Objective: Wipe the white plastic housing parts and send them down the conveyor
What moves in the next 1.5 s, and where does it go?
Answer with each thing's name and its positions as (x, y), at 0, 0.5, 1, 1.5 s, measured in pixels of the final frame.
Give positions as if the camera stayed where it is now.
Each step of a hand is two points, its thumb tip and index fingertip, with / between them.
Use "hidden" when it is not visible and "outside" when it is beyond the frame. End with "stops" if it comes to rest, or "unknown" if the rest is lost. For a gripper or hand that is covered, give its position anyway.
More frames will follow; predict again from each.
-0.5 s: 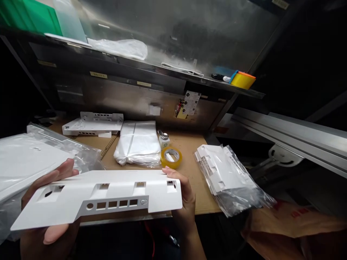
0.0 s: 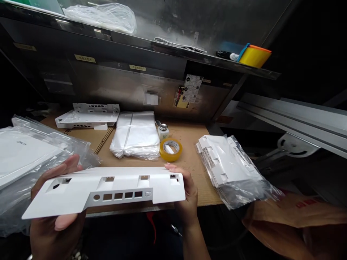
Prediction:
white plastic router housing: (111, 189) (120, 187) (134, 188) (137, 182)
right hand: (170, 181)/(171, 172) (172, 181)/(174, 172) (171, 183)/(177, 173) (186, 188)/(188, 178)

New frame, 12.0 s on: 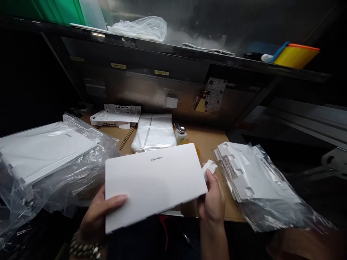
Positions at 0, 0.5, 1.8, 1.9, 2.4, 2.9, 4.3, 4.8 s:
white plastic router housing: (155, 184) (156, 173) (123, 167) (122, 168) (121, 168) (135, 171) (146, 172) (163, 154)
small white wiping cloth: (209, 168) (234, 170) (185, 130) (188, 128) (184, 125) (162, 166) (219, 147) (206, 165)
left hand: (125, 190)/(126, 169) (147, 183)/(146, 176) (114, 183)/(113, 175) (113, 183)/(112, 175) (114, 183)/(114, 174) (128, 186)/(132, 180) (135, 187)/(137, 184) unknown
right hand: (209, 170)/(204, 167) (231, 169)/(227, 165) (178, 132)/(184, 125) (181, 128)/(189, 123) (184, 125)/(184, 125) (158, 167)/(155, 160) (211, 142)/(210, 141) (202, 170)/(203, 163)

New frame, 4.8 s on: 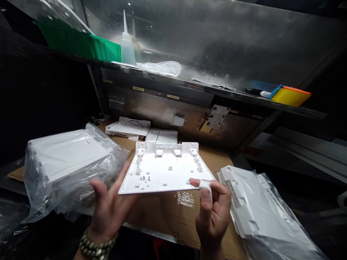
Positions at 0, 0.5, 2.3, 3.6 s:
white plastic router housing: (167, 170) (152, 182) hidden (170, 176)
small white wiping cloth: (205, 187) (189, 202) (202, 173) (182, 182)
right hand: (201, 191)/(203, 184) (184, 204)/(182, 196) (203, 176)/(200, 172) (181, 180)/(181, 173)

